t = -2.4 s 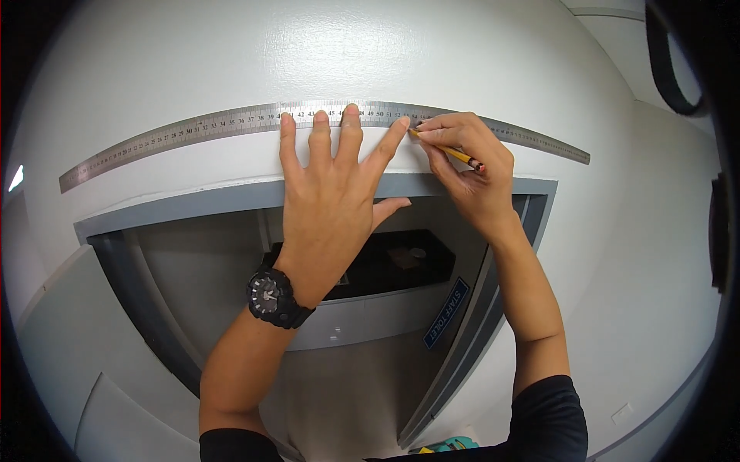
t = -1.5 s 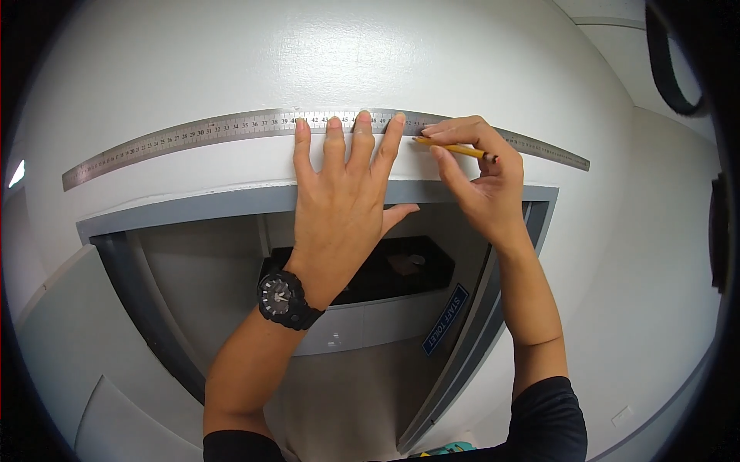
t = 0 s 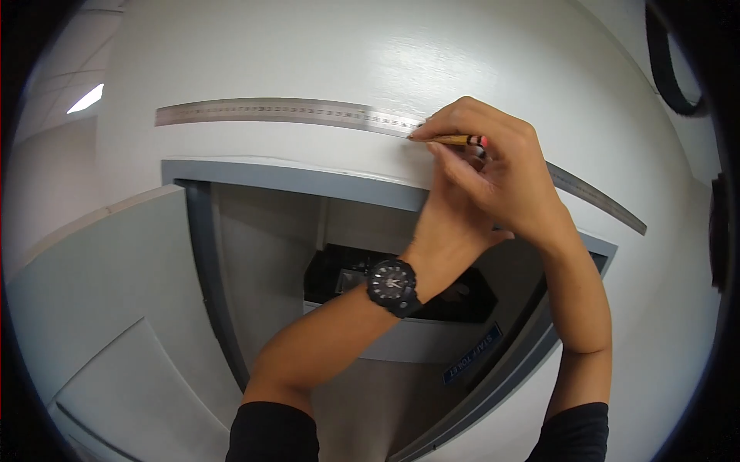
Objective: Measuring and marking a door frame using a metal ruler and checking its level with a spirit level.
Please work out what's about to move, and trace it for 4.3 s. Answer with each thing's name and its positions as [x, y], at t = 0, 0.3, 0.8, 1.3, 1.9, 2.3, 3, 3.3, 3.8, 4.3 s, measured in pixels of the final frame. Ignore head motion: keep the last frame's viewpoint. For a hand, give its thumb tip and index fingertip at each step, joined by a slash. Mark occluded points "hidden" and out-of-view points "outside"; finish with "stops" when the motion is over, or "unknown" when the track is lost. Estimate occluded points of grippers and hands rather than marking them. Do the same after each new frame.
long metal ruler: [468, 139] [464, 137] [462, 132] [464, 126] [461, 129] [477, 134] [478, 132] [469, 130] [494, 154] [502, 157]
yellow pencil: [451, 140] [376, 118] [282, 107] [281, 126] [315, 130] [404, 141] [410, 147] [307, 111] [560, 163] [558, 155]
left hand: [510, 228]/[502, 160] [507, 227]/[514, 164] [517, 192]/[510, 176] [516, 200]/[520, 168] [523, 207]/[510, 174] [523, 201]/[513, 176] [518, 200]/[509, 166] [515, 209]/[515, 163] [504, 237]/[519, 160] [506, 208]/[519, 149]
right hand: [441, 148]/[429, 133] [372, 128]/[356, 115] [289, 114]/[273, 111] [282, 125]/[267, 122] [318, 131]/[301, 125] [403, 145]/[383, 134] [405, 149]/[383, 136] [321, 112]/[298, 101] [545, 189]/[556, 163] [542, 182]/[555, 162]

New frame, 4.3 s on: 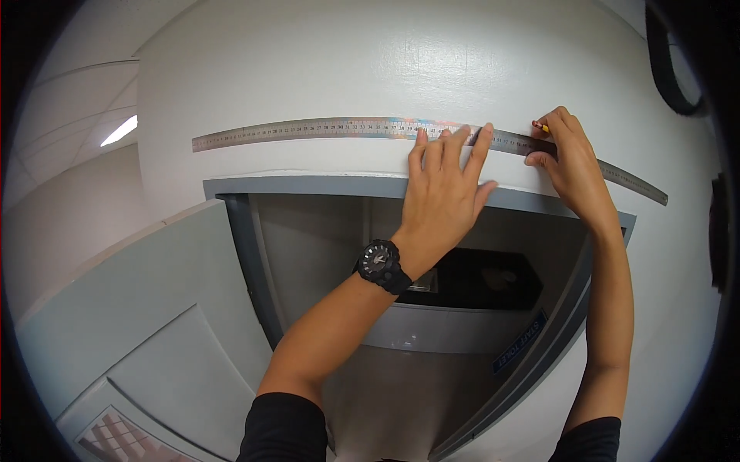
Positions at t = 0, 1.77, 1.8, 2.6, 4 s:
long metal ruler: [483, 139] [528, 433] [531, 435] outside [551, 420]
yellow pencil: [543, 127] [484, 456] [486, 458] outside [534, 427]
left hand: [495, 186]/[491, 129] [386, 439]/[390, 434] [384, 440]/[387, 434] [321, 451]/[321, 452] [309, 458]/[310, 459]
right hand: [532, 157]/[541, 135] [480, 454]/[482, 457] [482, 456]/[483, 459] outside [533, 424]/[538, 425]

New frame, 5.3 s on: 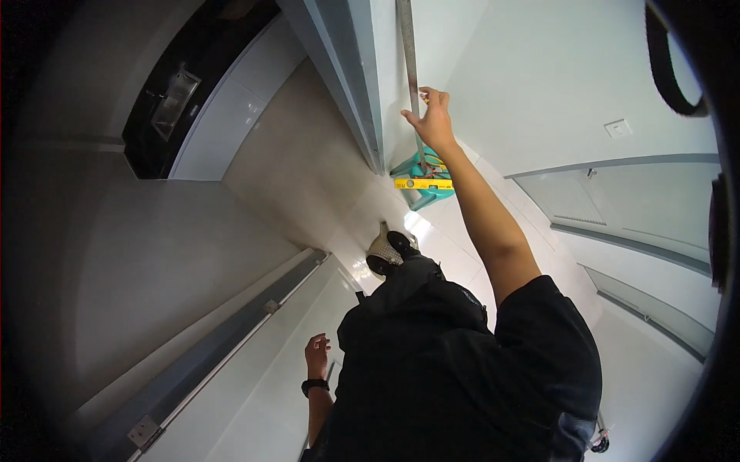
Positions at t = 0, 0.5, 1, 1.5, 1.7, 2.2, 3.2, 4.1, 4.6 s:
yellow pencil: [423, 96] hidden hidden hidden hidden [259, 267] hidden hidden hidden
yellow spirit level: [425, 184] [425, 184] [431, 186] [436, 193] [421, 212] [262, 257] hidden hidden hidden
left hand: [323, 338]/[325, 335] [338, 341]/[339, 338] [350, 342]/[351, 339] [355, 335]/[355, 332] [352, 328]/[348, 324] [325, 277]/[271, 260] unknown
right hand: [405, 110]/[424, 89] [429, 203]/[430, 201] [410, 189]/[409, 182] [411, 192]/[413, 186] [395, 215]/[399, 203] [261, 312]/[244, 267] unknown

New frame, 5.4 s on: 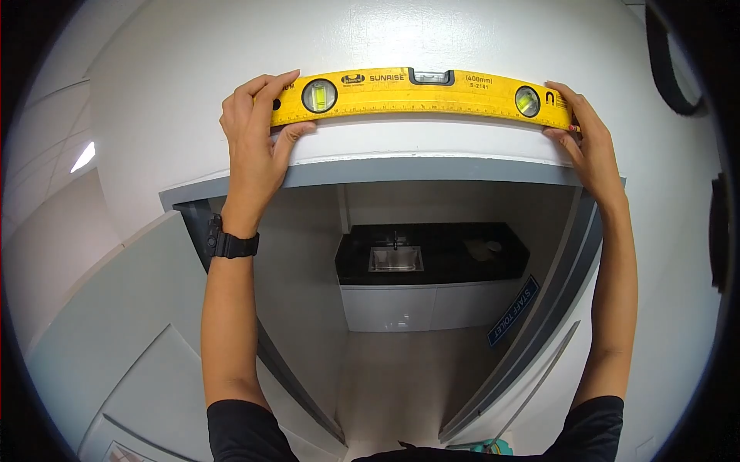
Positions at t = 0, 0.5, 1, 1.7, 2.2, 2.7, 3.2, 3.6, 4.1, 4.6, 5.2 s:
yellow pencil: [573, 129] [571, 129] [563, 127] [567, 129] [566, 129] [559, 132] [550, 130] [551, 129] hidden hidden [471, 458]
yellow spirit level: [430, 92] [427, 92] [412, 92] [423, 96] [427, 97] [414, 101] [398, 101] [399, 102] [411, 256] [427, 398] outside
left hand: [312, 122]/[295, 77] [310, 123]/[292, 80] [300, 123]/[286, 81] [307, 125]/[291, 82] [308, 124]/[291, 83] [300, 125]/[287, 86] [296, 126]/[281, 88] [296, 127]/[281, 88] [299, 273]/[285, 242] [363, 409]/[362, 389] [295, 433]/[296, 428]
right hand: [550, 130]/[550, 86] [548, 130]/[548, 85] [543, 128]/[544, 87] [543, 131]/[545, 87] [544, 130]/[545, 88] [541, 133]/[541, 94] [532, 132]/[536, 91] [533, 132]/[536, 93] [549, 268]/[557, 229] [484, 392]/[492, 379] [466, 460]/[475, 457]

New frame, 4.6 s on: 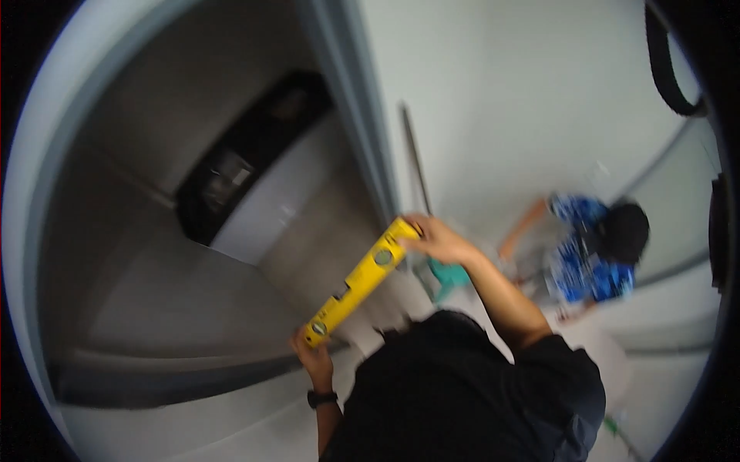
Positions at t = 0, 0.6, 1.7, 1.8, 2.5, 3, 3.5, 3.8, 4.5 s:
yellow pencil: hidden [449, 288] hidden hidden [485, 325] [484, 324] [492, 323] [492, 320] hidden
yellow spirit level: [361, 281] [452, 291] [461, 289] [461, 290] [458, 267] stops
blue staff sign: hidden [485, 281] [485, 281] [485, 281] [485, 281] [485, 281] [485, 281] [485, 281] [503, 277]
left hand: [328, 339]/[308, 328] [321, 395]/[316, 389] [325, 397]/[323, 394] [325, 394]/[322, 391] [324, 390]/[321, 386] unknown
right hand: [401, 246]/[396, 225] [446, 294]/[451, 285] [463, 288]/[468, 282] [464, 292]/[468, 285] [480, 324]/[479, 332] [481, 323]/[482, 329] [488, 328]/[487, 328] [491, 326]/[490, 326] [533, 300]/[548, 299]

